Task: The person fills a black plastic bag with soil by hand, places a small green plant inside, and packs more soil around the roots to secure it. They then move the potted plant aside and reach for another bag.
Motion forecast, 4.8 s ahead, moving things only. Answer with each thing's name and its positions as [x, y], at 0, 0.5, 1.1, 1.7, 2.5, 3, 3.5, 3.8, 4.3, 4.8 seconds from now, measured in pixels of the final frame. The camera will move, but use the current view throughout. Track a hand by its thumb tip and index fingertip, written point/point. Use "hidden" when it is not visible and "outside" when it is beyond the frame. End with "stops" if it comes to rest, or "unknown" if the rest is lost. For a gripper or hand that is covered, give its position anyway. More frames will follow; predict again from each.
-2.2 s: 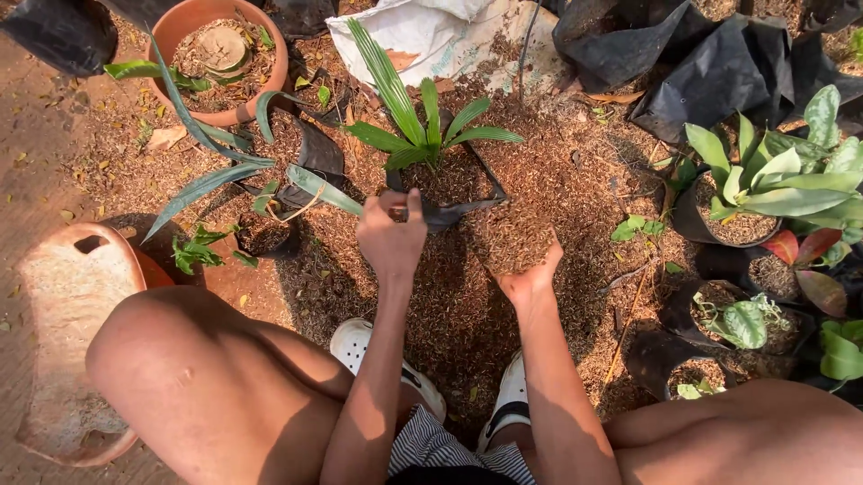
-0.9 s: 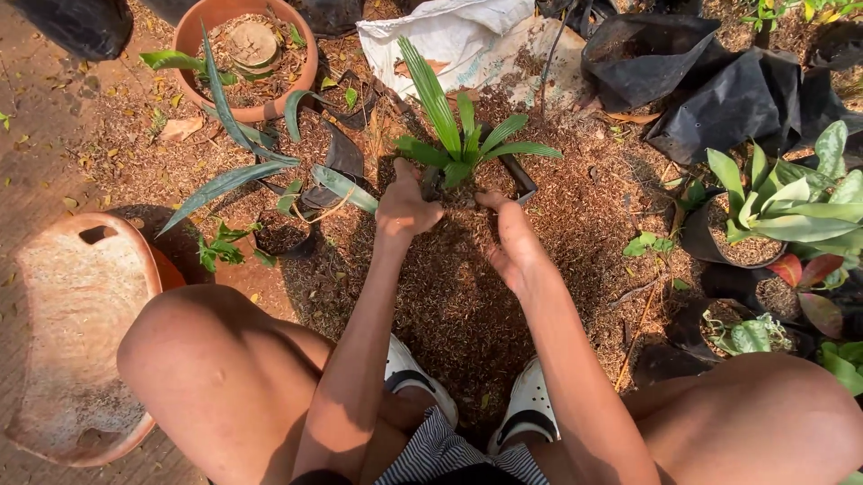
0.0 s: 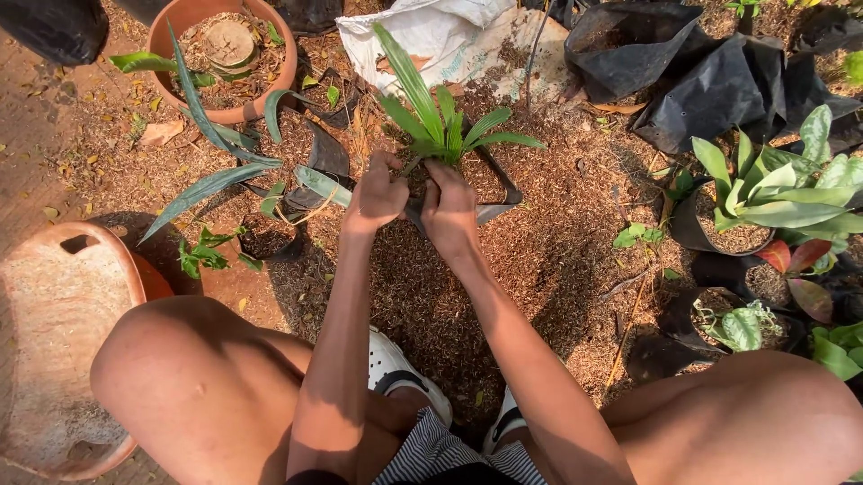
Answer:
black plastic bag with a small palm plant: [458, 182] [453, 183] [441, 186] [444, 181] [447, 179] [447, 179] [459, 186] [453, 181] [450, 191] [449, 189]
left hand: [398, 184]/[396, 167] [395, 187]/[391, 163] [417, 198]/[423, 163] [434, 191]/[428, 166] [433, 275]/[420, 255] [451, 264]/[453, 249] [441, 219]/[438, 212] [443, 173]/[441, 163] [447, 192]/[449, 190] [445, 182]/[438, 156]
right hand: [435, 188]/[426, 163] [420, 231]/[414, 172] [460, 233]/[464, 168] [476, 223]/[465, 161] [515, 268]/[531, 256] [506, 261]/[501, 251] [581, 246]/[564, 265] [599, 187]/[576, 203] [562, 154]/[549, 168] [504, 127]/[487, 111]

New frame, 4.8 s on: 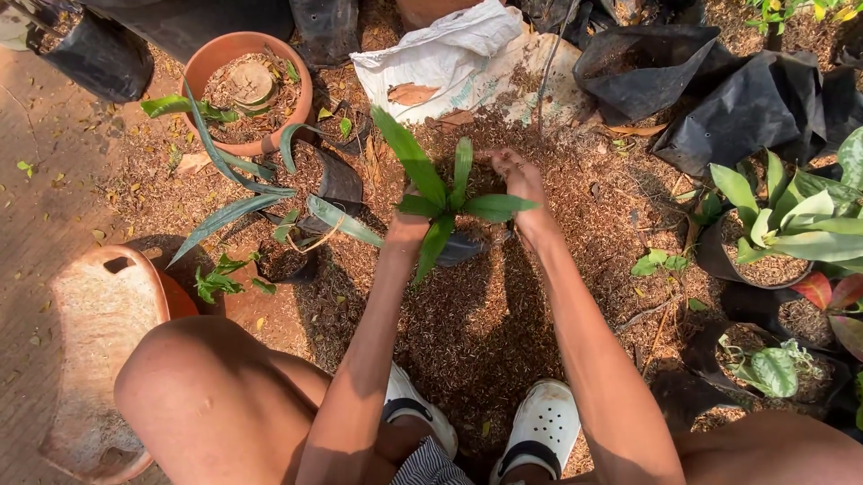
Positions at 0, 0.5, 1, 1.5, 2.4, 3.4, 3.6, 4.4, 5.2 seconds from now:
black plastic bag with a small palm plant: [456, 216] [455, 213] [462, 211] [456, 217] [455, 215] [454, 209] [440, 212] [444, 203] [459, 191]
left hand: [449, 211]/[442, 184] [455, 196]/[461, 183] [431, 233]/[433, 227] [438, 262]/[448, 252] [453, 247]/[450, 231] [438, 242]/[437, 235] [445, 235]/[443, 236] [449, 235]/[458, 224] [418, 269]/[395, 247]
right hand: [501, 161]/[488, 143] [487, 202]/[478, 198] [537, 251]/[512, 208] [511, 247]/[494, 229] [489, 223]/[493, 214] [490, 212]/[498, 209] unknown

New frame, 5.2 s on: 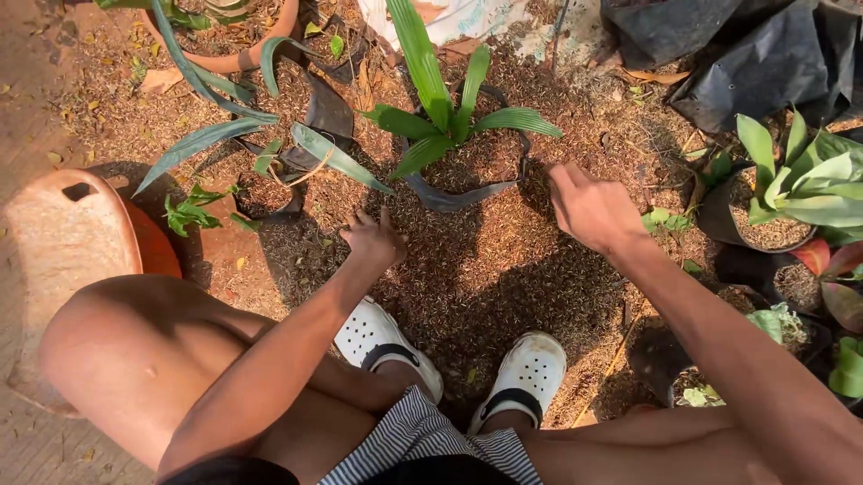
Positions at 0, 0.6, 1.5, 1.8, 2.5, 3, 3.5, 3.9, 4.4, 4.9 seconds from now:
black plastic bag with a small palm plant: [462, 151] [462, 151] [458, 159] [437, 166] [467, 153] [454, 156] [464, 157] [459, 151] [451, 161] [454, 158]
left hand: [408, 235]/[383, 210] [434, 236]/[418, 216] [440, 208]/[431, 215] [403, 181]/[393, 188] [464, 136]/[451, 120] [416, 135]/[394, 74] [413, 127]/[393, 107] [398, 148]/[380, 122] [395, 140]/[398, 122] [434, 148]/[436, 128]
right hand: [552, 190]/[559, 182] [481, 220]/[492, 204] [572, 236]/[547, 235] [576, 213]/[554, 223] [494, 165]/[483, 160] [480, 192]/[484, 178] [440, 220]/[442, 173] [417, 199]/[425, 145] [406, 193]/[414, 133] [459, 190]/[490, 153]

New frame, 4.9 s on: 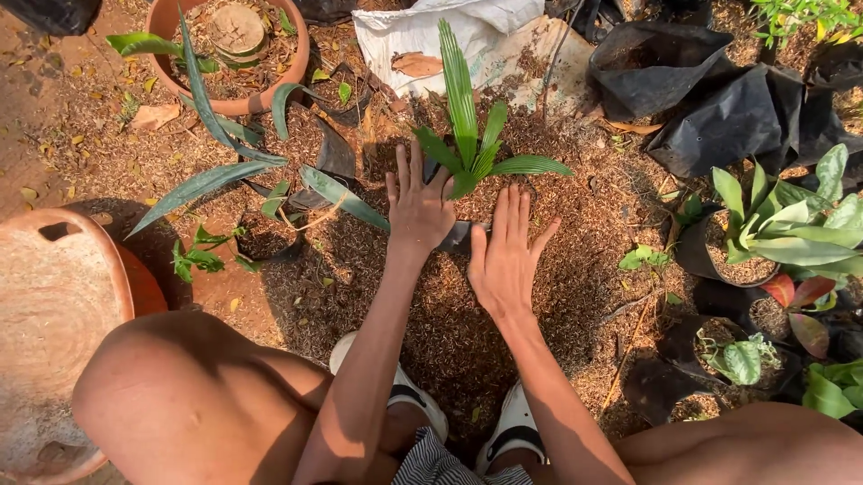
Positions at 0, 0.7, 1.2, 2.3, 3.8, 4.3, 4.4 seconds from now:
black plastic bag with a small palm plant: [469, 199] [449, 206] [450, 202] [465, 206] [486, 202] [488, 195] [486, 193]
left hand: [446, 189]/[445, 170] [437, 212]/[432, 180] [404, 199]/[392, 188] [411, 188]/[410, 184] [443, 196]/[420, 148] [462, 253]/[475, 224] [465, 256]/[479, 235]
right hand: [476, 229]/[502, 194] [489, 231]/[502, 249] [507, 194]/[511, 218] [540, 198]/[526, 190] [475, 279]/[517, 245] [426, 325]/[445, 289] [435, 325]/[446, 292]

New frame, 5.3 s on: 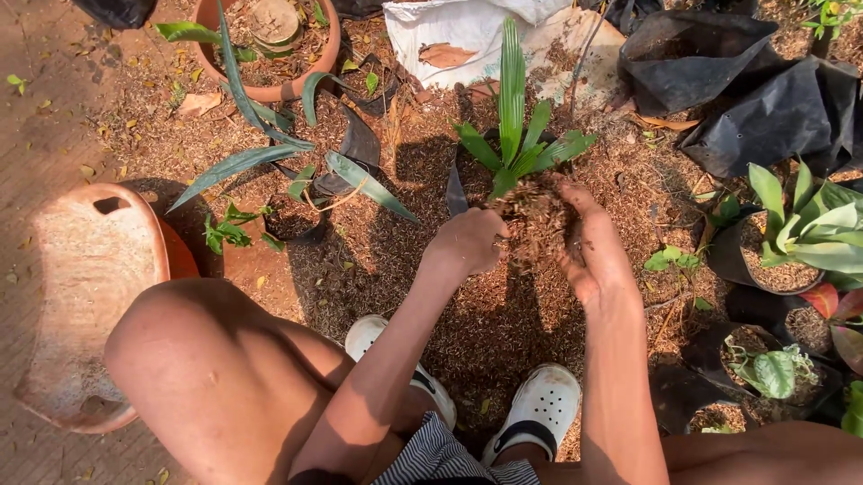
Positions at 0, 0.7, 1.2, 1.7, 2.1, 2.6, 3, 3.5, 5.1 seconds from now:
black plastic bag with a small palm plant: [506, 191] [509, 183] [508, 184] [503, 190] [499, 189] [506, 193] [358, 131] outside hidden
left hand: [498, 251]/[502, 231] [490, 208]/[451, 140] [470, 195]/[471, 163] [459, 174]/[441, 165] [437, 171]/[439, 172] [451, 172]/[443, 188] [244, 84]/[232, 119] outside unknown
right hand: [562, 191]/[566, 184] [535, 214]/[546, 180] [482, 231]/[534, 169] [558, 191]/[566, 199] [566, 195]/[560, 185] [568, 191]/[555, 179] [467, 112]/[444, 105] [131, 170]/[94, 127] [565, 221]/[572, 232]

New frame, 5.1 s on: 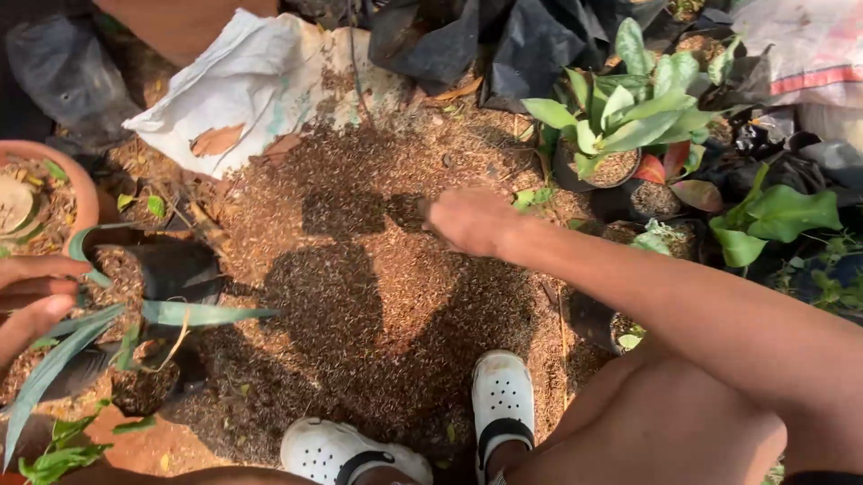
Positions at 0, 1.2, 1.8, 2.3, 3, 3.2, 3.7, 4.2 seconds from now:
empty crumpled black plastic bag: [832, 164] [832, 164] outside outside outside stops
right hand: [436, 226]/[448, 231] [790, 163]/[801, 144] outside outside [806, 127]/[800, 119] [759, 135]/[765, 115] [739, 135]/[784, 95] [835, 118]/[839, 112]

